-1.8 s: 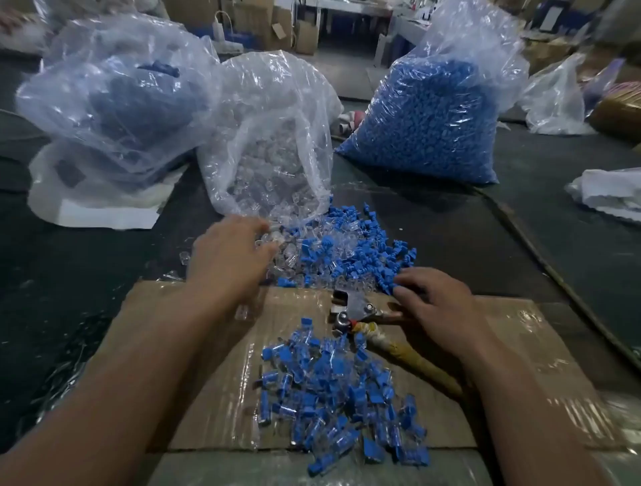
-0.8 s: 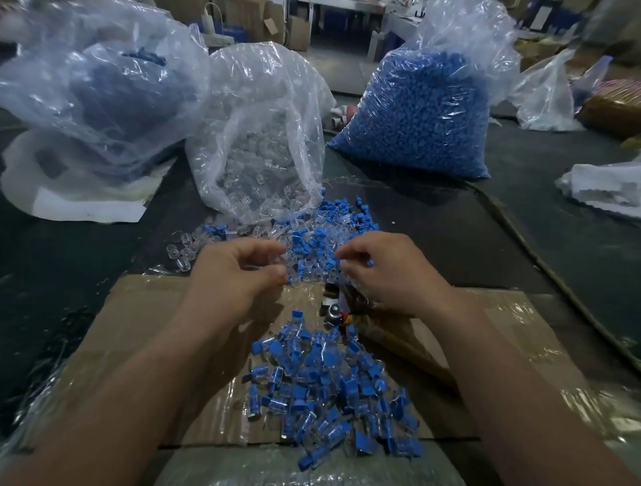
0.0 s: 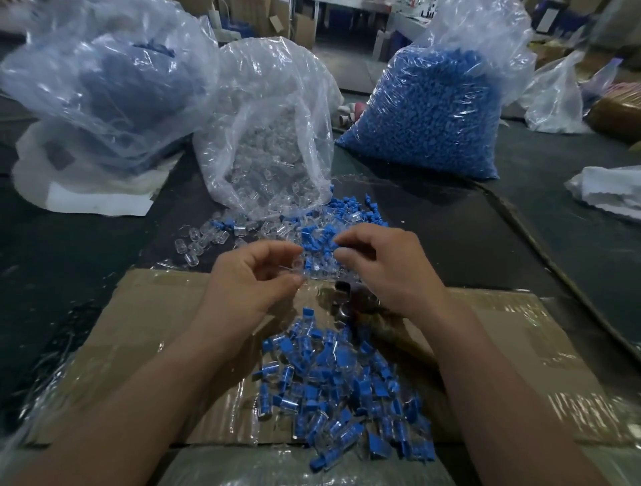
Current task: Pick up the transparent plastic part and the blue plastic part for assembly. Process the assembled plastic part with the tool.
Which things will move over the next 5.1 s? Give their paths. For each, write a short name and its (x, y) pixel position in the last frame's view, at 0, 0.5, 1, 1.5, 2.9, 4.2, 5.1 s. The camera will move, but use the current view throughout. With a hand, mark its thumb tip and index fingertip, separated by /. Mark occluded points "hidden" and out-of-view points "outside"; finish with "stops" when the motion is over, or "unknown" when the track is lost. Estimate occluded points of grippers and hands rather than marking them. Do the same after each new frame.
pliers with red and yellow taped handles: (365, 318) (365, 318) (365, 318) (365, 318) (365, 318) (376, 316) (340, 276)
transparent plastic part: (296, 265) (299, 265) (302, 266) (306, 268) (304, 278) (298, 273) (286, 258)
small blue plastic part: (334, 246) (305, 270) (309, 265) (312, 267) (310, 277) (304, 270) (291, 255)
left hand: (301, 281)/(305, 253) (303, 276)/(307, 250) (309, 274)/(308, 263) (305, 277)/(312, 261) (305, 287)/(308, 281) (300, 281)/(301, 275) (290, 262)/(292, 257)
right hand: (330, 250)/(327, 240) (308, 269)/(303, 260) (301, 273)/(302, 253) (310, 274)/(307, 244) (308, 280)/(298, 258) (396, 355)/(390, 307) (346, 305)/(347, 271)

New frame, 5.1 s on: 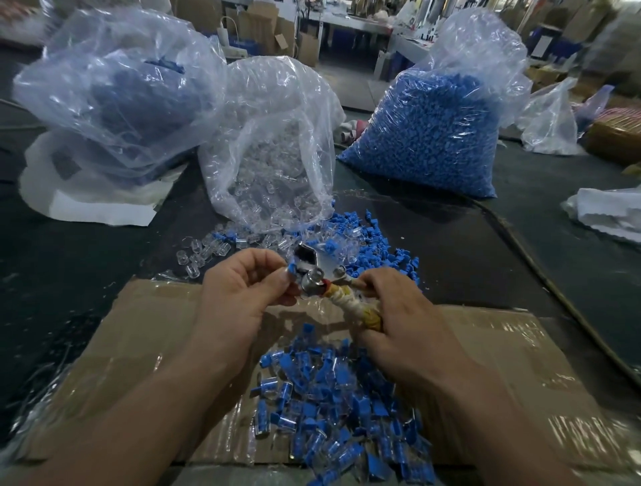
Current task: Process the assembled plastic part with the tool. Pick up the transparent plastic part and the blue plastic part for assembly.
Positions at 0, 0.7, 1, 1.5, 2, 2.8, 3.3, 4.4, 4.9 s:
pliers with red and yellow taped handles: (340, 291) (342, 295) (351, 298) (370, 320) (366, 327) (420, 309) stops
transparent plastic part: (286, 272) (290, 273) (280, 272) (305, 349) hidden hidden hidden hidden hidden
small blue plastic part: (291, 269) (293, 270) (285, 269) (310, 348) hidden hidden hidden hidden hidden
transparent plastic part: hidden hidden hidden hidden hidden (272, 267) (273, 270) (286, 272) (300, 278)
small blue plastic part: hidden hidden (293, 292) (293, 292) (293, 292) (293, 292) (289, 291) (321, 277) (306, 280)
left hand: (290, 276)/(293, 271) (292, 276)/(296, 273) (278, 276)/(283, 272) (299, 353)/(308, 349) (287, 276)/(307, 249) (277, 270)/(281, 246) (275, 275)/(278, 245) (292, 284)/(283, 274) (303, 291)/(301, 279)
right hand: (345, 320)/(346, 286) (352, 325)/(350, 301) (360, 318)/(350, 275) (372, 354)/(363, 292) (368, 368)/(359, 292) (344, 287)/(341, 280) (287, 285)/(284, 274) (307, 285)/(314, 276) (299, 287)/(307, 284)

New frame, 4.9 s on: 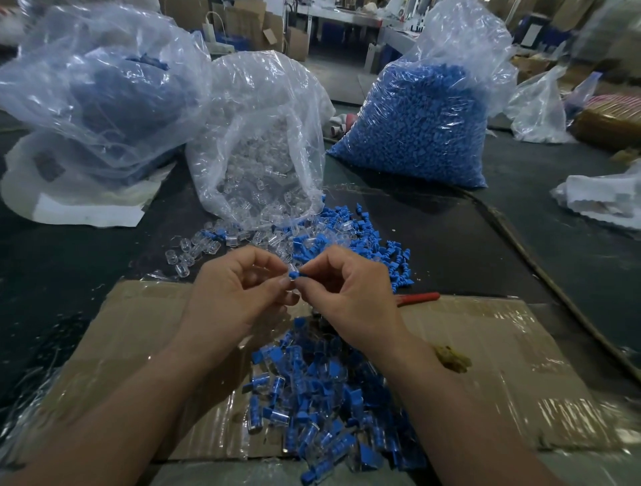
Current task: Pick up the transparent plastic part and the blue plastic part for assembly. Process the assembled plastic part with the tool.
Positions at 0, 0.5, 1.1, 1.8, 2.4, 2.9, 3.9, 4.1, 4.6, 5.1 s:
pliers with red and yellow taped handles: (409, 299) (409, 299) (409, 299) (409, 299) (409, 299) (355, 314) (332, 274) (327, 276) (320, 272) (322, 274)
transparent plastic part: (288, 273) (290, 277) (287, 284) (295, 283) (283, 278) (274, 273) (272, 265) stops
small blue plastic part: (294, 274) (296, 276) (293, 284) (300, 284) (288, 276) (280, 270) (277, 262) stops
left hand: (292, 285)/(289, 273) (290, 281)/(293, 272) (290, 289)/(287, 282) (296, 293)/(298, 284) (282, 286)/(282, 279) (274, 282)/(276, 274) (272, 269)/(275, 265) (276, 272)/(279, 265) (276, 266)/(279, 263) (270, 265)/(275, 263)
right hand: (289, 281)/(295, 278) (287, 285)/(291, 269) (287, 296)/(285, 268) (293, 296)/(291, 263) (336, 293)/(339, 268) (366, 348)/(349, 296) (338, 296)/(331, 273) (328, 298)/(326, 274) (313, 296)/(328, 296) (320, 296)/(318, 288)

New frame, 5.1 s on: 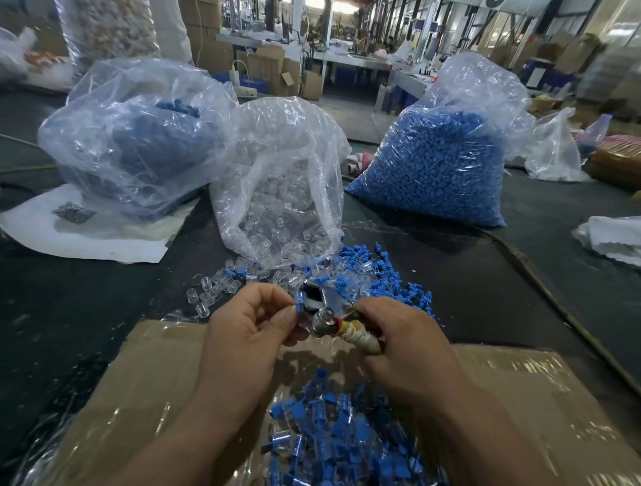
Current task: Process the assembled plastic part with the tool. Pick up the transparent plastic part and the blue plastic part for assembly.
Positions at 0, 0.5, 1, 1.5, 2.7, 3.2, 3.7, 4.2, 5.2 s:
pliers with red and yellow taped handles: (350, 326) (371, 345) (360, 361) (361, 360) (438, 345) stops
transparent plastic part: (296, 309) (318, 358) hidden hidden hidden hidden hidden hidden hidden
small blue plastic part: (299, 304) (322, 367) (319, 375) (319, 375) (319, 375) (319, 375) hidden hidden hidden
transparent plastic part: hidden hidden hidden (288, 329) (307, 324) (308, 322) (315, 328) (316, 333) (317, 337)
small blue plastic part: hidden hidden hidden hidden (367, 309) (342, 309) (321, 325) (322, 333) (322, 336)
left hand: (294, 311)/(300, 310) (314, 364)/(320, 354) (317, 346)/(317, 346) (308, 323)/(307, 296) (305, 329)/(315, 326) (307, 331)/(309, 320) (318, 336)/(323, 322) (317, 344)/(322, 331) (319, 344)/(322, 335)
right hand: (343, 343)/(342, 336) (363, 374)/(364, 339) (351, 391)/(344, 333) (355, 374)/(347, 327) (361, 304)/(358, 296) (339, 317)/(333, 303) (312, 334)/(312, 321) (314, 346)/(309, 302) (314, 346)/(312, 314)

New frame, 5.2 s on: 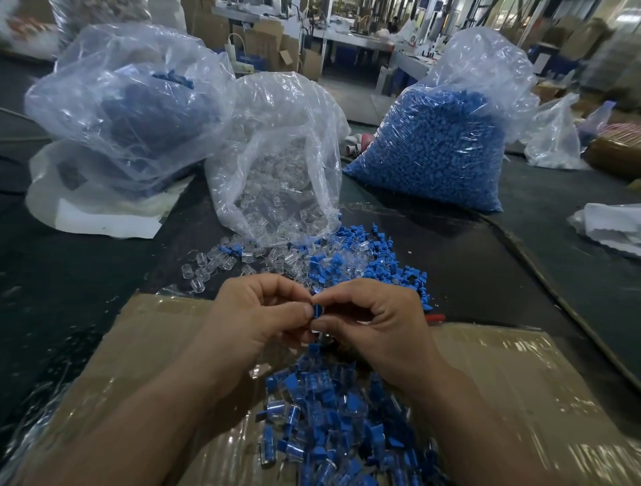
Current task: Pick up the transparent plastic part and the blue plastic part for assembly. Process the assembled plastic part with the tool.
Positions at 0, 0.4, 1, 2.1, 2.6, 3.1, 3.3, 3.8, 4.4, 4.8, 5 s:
pliers with red and yellow taped handles: (433, 319) (433, 319) (433, 319) (368, 302) (347, 294) (344, 299) (342, 300) (342, 299) (359, 325) (352, 333) (352, 337)
transparent plastic part: (312, 311) (314, 312) (310, 307) (290, 290) (290, 283) (291, 283) (289, 284) (286, 281) (330, 359) hidden hidden
small blue plastic part: (317, 311) (319, 312) (315, 304) (295, 286) (294, 279) (294, 279) (292, 280) (289, 278) (334, 365) hidden hidden
left hand: (314, 318)/(318, 310) (317, 320)/(318, 313) (311, 317)/(313, 309) (289, 296)/(292, 289) (292, 290)/(297, 280) (293, 286)/(297, 284) (290, 285)/(294, 283) (286, 284)/(290, 280) (330, 365)/(335, 356) (287, 293)/(291, 290) (275, 286)/(274, 274)
right hand: (309, 321)/(308, 289) (317, 315)/(307, 293) (348, 305)/(352, 280) (380, 327)/(381, 311) (355, 316)/(354, 290) (349, 324)/(349, 305) (341, 323)/(340, 306) (339, 318)/(337, 286) (361, 360)/(364, 325) (351, 375)/(352, 309) (352, 372)/(351, 307)

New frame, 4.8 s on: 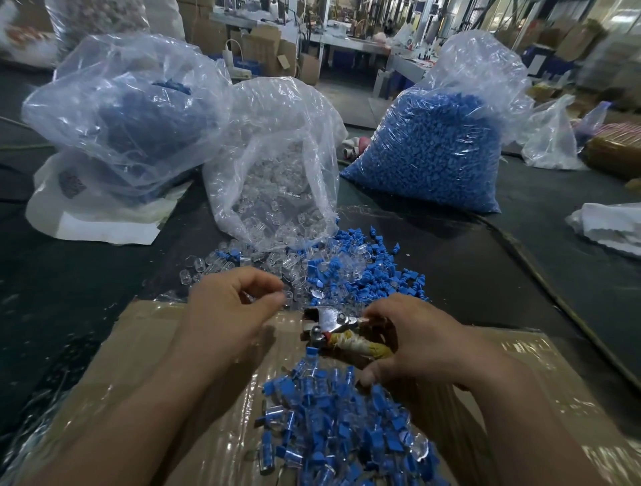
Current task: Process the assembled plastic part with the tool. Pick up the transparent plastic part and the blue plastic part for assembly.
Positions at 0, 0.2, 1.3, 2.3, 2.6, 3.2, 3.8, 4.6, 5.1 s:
transparent plastic part: hidden hidden (266, 278) (285, 289) (287, 289) (297, 295) (304, 298) (308, 305) (310, 307)
small blue plastic part: hidden hidden hidden (373, 292) (374, 288) (347, 291) (311, 295) (315, 307) (316, 306)
left hand: (284, 298)/(288, 294) (272, 290)/(271, 278) (255, 273)/(275, 254) (281, 294)/(290, 282) (286, 295)/(291, 285) (294, 299)/(299, 290) (305, 305)/(314, 299) (315, 314)/(319, 302) (313, 317)/(317, 304)
right hand: (350, 379)/(349, 312) (350, 376)/(349, 311) (356, 323)/(359, 314) (368, 290)/(353, 282) (368, 284)/(365, 283) (344, 279)/(318, 253) (299, 305)/(306, 301) (305, 317)/(304, 293) (310, 317)/(307, 281)

